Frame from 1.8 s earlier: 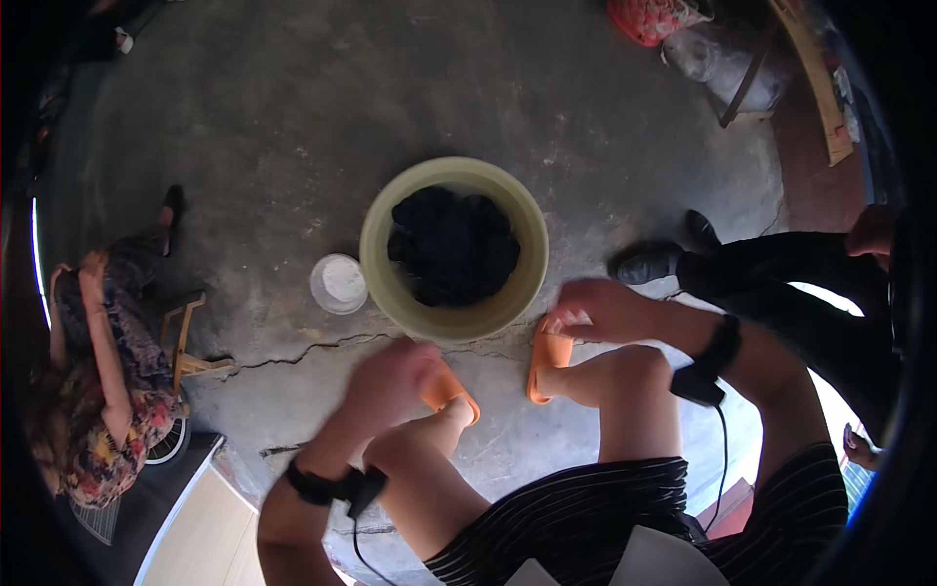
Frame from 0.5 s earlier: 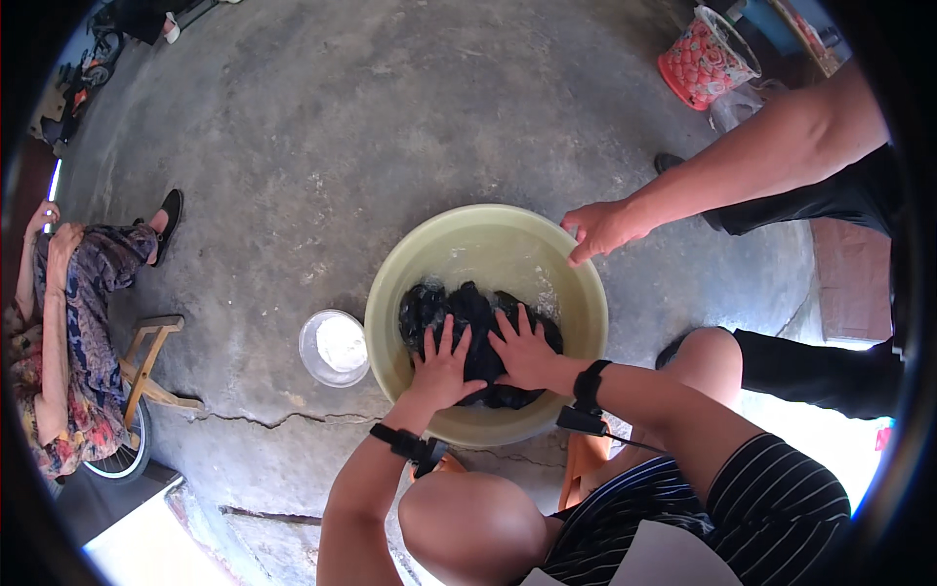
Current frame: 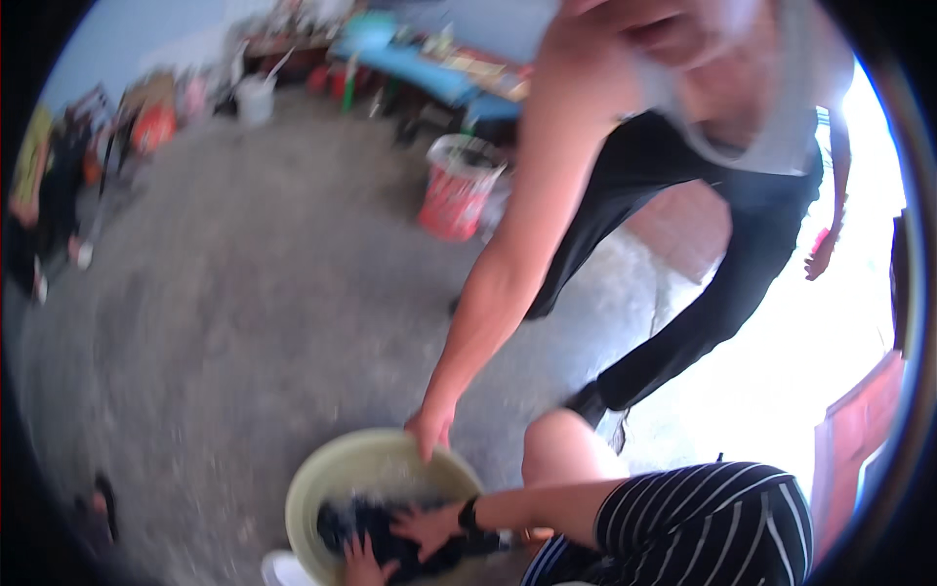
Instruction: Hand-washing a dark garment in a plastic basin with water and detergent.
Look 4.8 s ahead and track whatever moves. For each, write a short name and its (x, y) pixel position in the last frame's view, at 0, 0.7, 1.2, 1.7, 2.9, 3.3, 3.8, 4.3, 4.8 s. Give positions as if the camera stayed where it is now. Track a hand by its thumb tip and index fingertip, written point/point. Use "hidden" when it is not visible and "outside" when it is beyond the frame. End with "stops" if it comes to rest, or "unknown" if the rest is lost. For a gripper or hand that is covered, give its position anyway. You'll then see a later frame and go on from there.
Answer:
dark navy garment: (392, 539) (386, 535) (382, 532) (379, 533) (385, 524) (376, 520) (377, 517) (381, 522) (388, 524)
left hand: (401, 564)/(365, 531) (385, 563)/(354, 531) (382, 562)/(350, 533) (358, 538)/(351, 530) (358, 542)/(339, 521) (297, 574)/(286, 565) (311, 573)/(306, 569) (351, 534)/(328, 507) (374, 549)/(367, 537)
right hand: (425, 557)/(392, 526) (417, 542)/(385, 514) (390, 477)/(367, 450) (398, 524)/(370, 496) (393, 491)/(376, 467) (386, 516)/(352, 494) (375, 458)/(373, 471) (375, 482)/(370, 485) (385, 486)/(383, 490)

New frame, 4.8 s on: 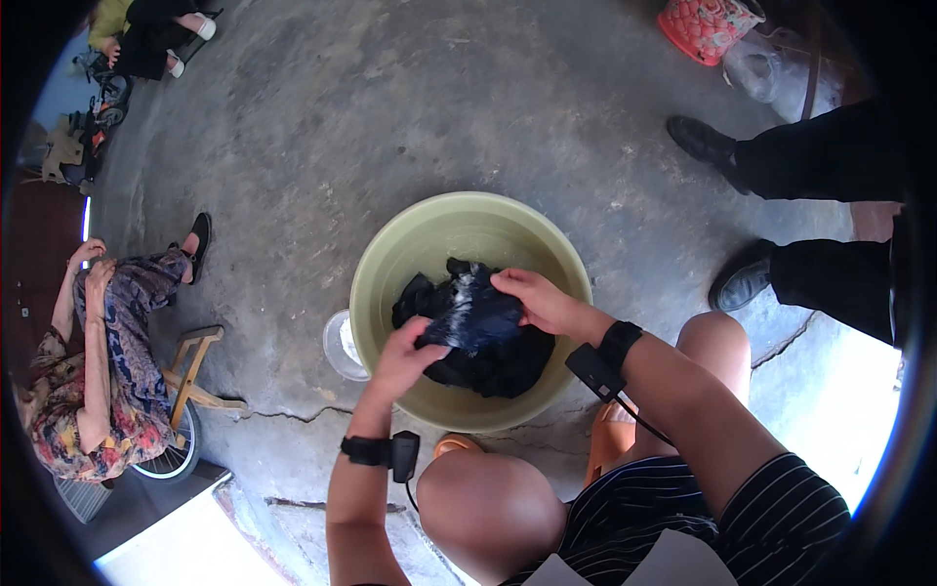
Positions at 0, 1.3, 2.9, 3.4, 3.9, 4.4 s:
dark navy garment: (476, 325) (465, 337) (468, 332) (485, 302) (491, 305) (479, 318)
left hand: (445, 347)/(445, 330) (439, 296)/(432, 280) unknown
right hand: (496, 277)/(492, 281) (471, 288)/(455, 288) (492, 285)/(484, 286) (496, 263)/(501, 248) (527, 243)/(504, 256) (492, 280)/(476, 279)

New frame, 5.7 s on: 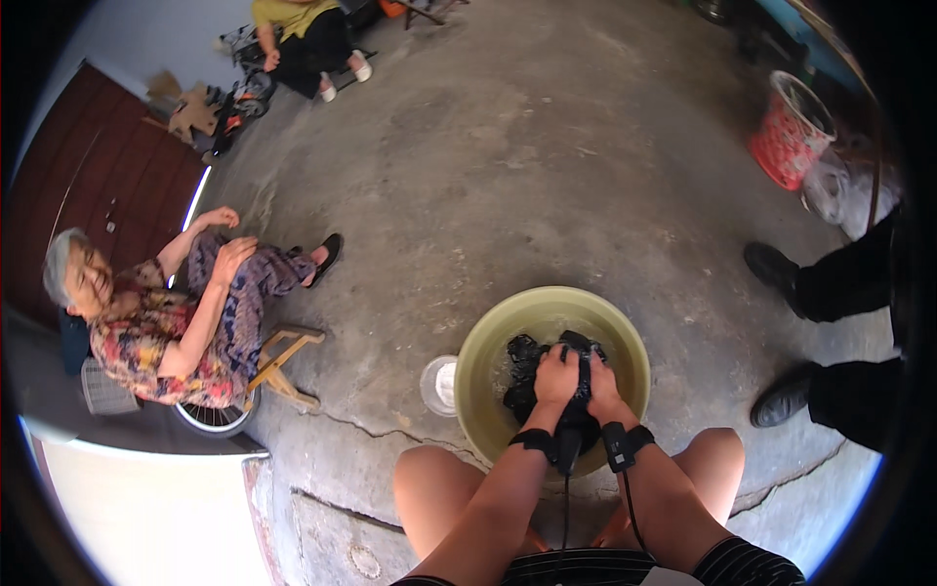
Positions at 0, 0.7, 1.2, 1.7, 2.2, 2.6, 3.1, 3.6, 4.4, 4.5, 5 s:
dark navy garment: (564, 385) (558, 391) (547, 384) (549, 390) (542, 395) (537, 390) (536, 394) (547, 397) (544, 393) (559, 394) (556, 383)
left hand: (571, 350)/(561, 346) (555, 356)/(543, 351) (553, 353)/(548, 334) (415, 367)/(416, 373) (454, 385)/(446, 375) (437, 375)/(434, 373) (485, 366)/(485, 363) (543, 381)/(535, 351) (541, 357)/(533, 356) (571, 362)/(564, 367) (559, 374)/(545, 341)
right hand: (596, 348)/(581, 350) (587, 336)/(589, 342) (550, 379)/(566, 349) (548, 381)/(565, 346) (538, 400)/(546, 363) (526, 396)/(532, 361) (527, 397)/(525, 373) (565, 360)/(570, 349) (550, 364)/(549, 357) (568, 355)/(568, 351) (598, 350)/(606, 351)

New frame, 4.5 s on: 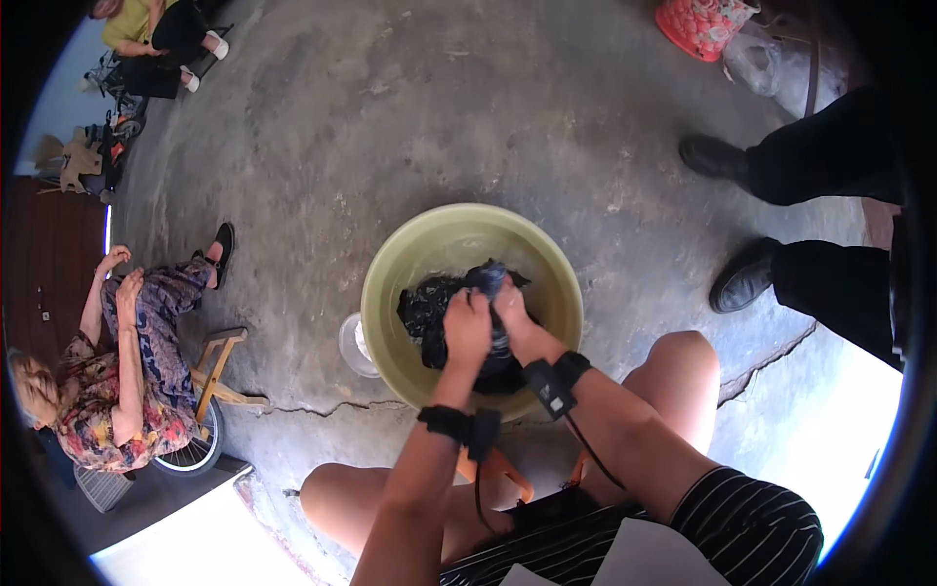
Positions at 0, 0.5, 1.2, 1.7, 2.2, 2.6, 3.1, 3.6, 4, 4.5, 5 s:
left hand: (476, 290)/(471, 295) (472, 302)/(446, 270) (440, 278)/(440, 282) (458, 288)/(444, 271) (466, 279)/(463, 279) (483, 300)/(438, 271) (520, 307)/(509, 289) (414, 298)/(401, 296) (456, 289)/(444, 270) (457, 269)/(448, 270) (473, 312)/(446, 280)
right hand: (472, 281)/(474, 275) (502, 269)/(516, 264) (466, 289)/(461, 286) (491, 264)/(497, 272) (478, 280)/(465, 284) (500, 306)/(507, 257) (496, 252)/(472, 269) (485, 278)/(482, 271) (488, 292)/(499, 269) (486, 273)/(467, 279) (502, 295)/(514, 264)

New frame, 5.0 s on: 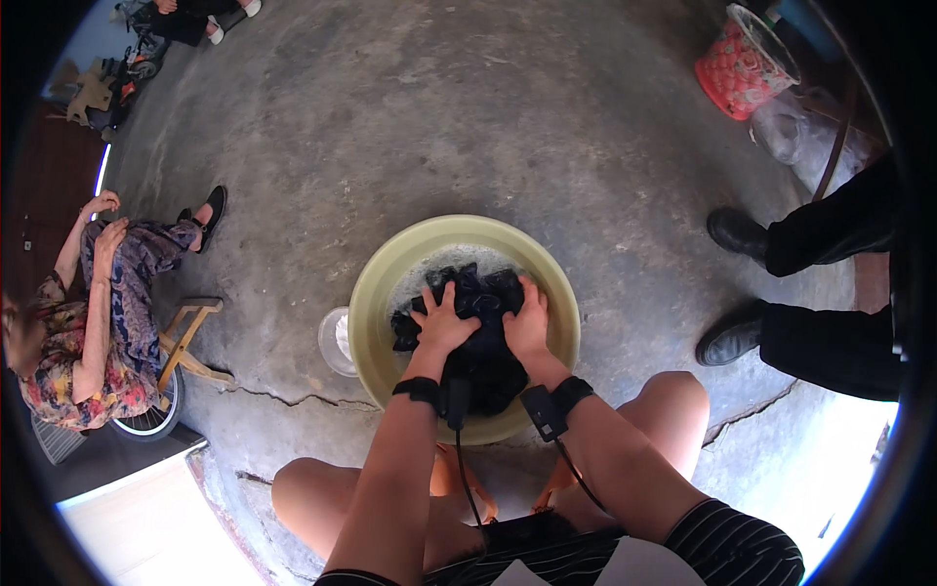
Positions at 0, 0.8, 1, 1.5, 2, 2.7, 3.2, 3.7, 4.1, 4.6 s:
left hand: (473, 323)/(451, 285) (472, 316)/(457, 307) (450, 327)/(449, 322) (498, 349)/(485, 329) (484, 360)/(449, 334) (443, 336)/(426, 317) (467, 322)/(452, 291) (513, 338)/(500, 321) (423, 279)/(416, 278) (459, 297)/(455, 272)
right hand: (506, 313)/(525, 283) (477, 275)/(461, 288) (444, 281)/(435, 294) (418, 301)/(414, 314) (428, 293)/(420, 307) (515, 254)/(497, 256) (491, 295)/(507, 277) (502, 277)/(470, 290) (487, 291)/(481, 285) (498, 280)/(484, 279)

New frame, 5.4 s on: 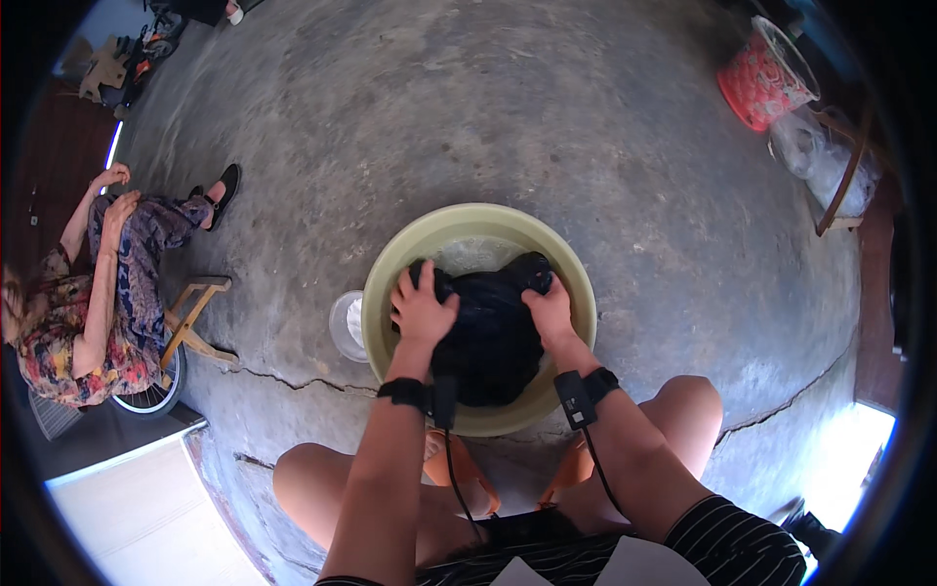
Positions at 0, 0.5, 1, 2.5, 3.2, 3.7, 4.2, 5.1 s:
left hand: (455, 301)/(428, 263) (499, 308)/(494, 278) (485, 279)/(462, 274) (444, 287)/(427, 286) (434, 292)/(454, 294) (454, 319)/(447, 304) (469, 301)/(468, 277) (457, 331)/(453, 298)
right hand: (522, 293)/(529, 270) (537, 257)/(503, 270) (502, 275)/(486, 283) (485, 279)/(466, 290) (477, 341)/(471, 293) (514, 375)/(509, 354) (525, 318)/(521, 304) (486, 313)/(468, 291)

